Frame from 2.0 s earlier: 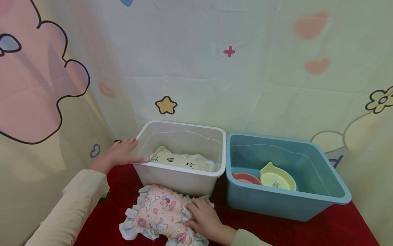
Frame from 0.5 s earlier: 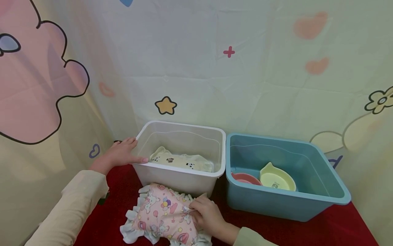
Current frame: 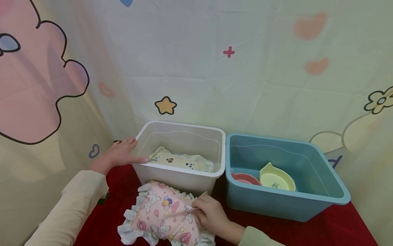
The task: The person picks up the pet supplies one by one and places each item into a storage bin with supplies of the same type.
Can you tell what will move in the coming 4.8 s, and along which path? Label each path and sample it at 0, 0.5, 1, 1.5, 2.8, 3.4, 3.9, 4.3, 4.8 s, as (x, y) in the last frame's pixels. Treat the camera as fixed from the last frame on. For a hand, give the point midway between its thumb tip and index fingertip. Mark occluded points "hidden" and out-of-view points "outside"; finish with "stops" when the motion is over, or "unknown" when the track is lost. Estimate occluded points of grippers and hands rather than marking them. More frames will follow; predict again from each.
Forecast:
pink patterned pillow with white ruffles: (166, 215) (166, 217) (167, 218) (167, 216) (172, 203) (174, 195) (175, 188) (176, 181) (177, 174)
right hand: (194, 204) (194, 206) (195, 205) (196, 202) (204, 186) (205, 179) (207, 173) (208, 167) (207, 161)

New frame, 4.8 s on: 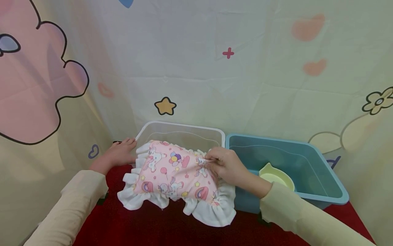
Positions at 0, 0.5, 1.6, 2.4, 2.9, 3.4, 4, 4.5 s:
pink patterned pillow with white ruffles: (176, 174) (176, 167) (178, 153) (179, 148) (180, 146) (181, 141) (182, 139) (181, 136)
right hand: (207, 161) (207, 156) (205, 143) (205, 139) (206, 137) (207, 133) (207, 132) (207, 130)

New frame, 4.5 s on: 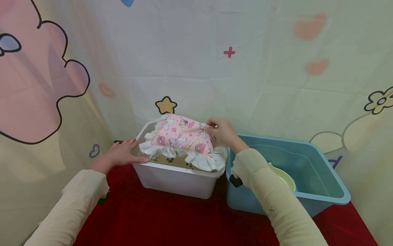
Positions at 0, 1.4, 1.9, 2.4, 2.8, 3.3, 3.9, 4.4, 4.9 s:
pink patterned pillow with white ruffles: (182, 135) (179, 144) (176, 148) (174, 149) (174, 151) (174, 151) (175, 152) (175, 153) (177, 155)
right hand: (208, 129) (199, 133) (194, 137) (192, 140) (190, 142) (191, 143) (191, 145) (192, 146) (194, 150)

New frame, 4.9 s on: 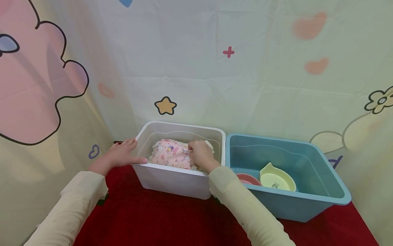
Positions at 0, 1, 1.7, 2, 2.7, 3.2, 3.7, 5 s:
right hand: (194, 150) (197, 153) (197, 154) (197, 155) (196, 161) (193, 162) (194, 156) (214, 138)

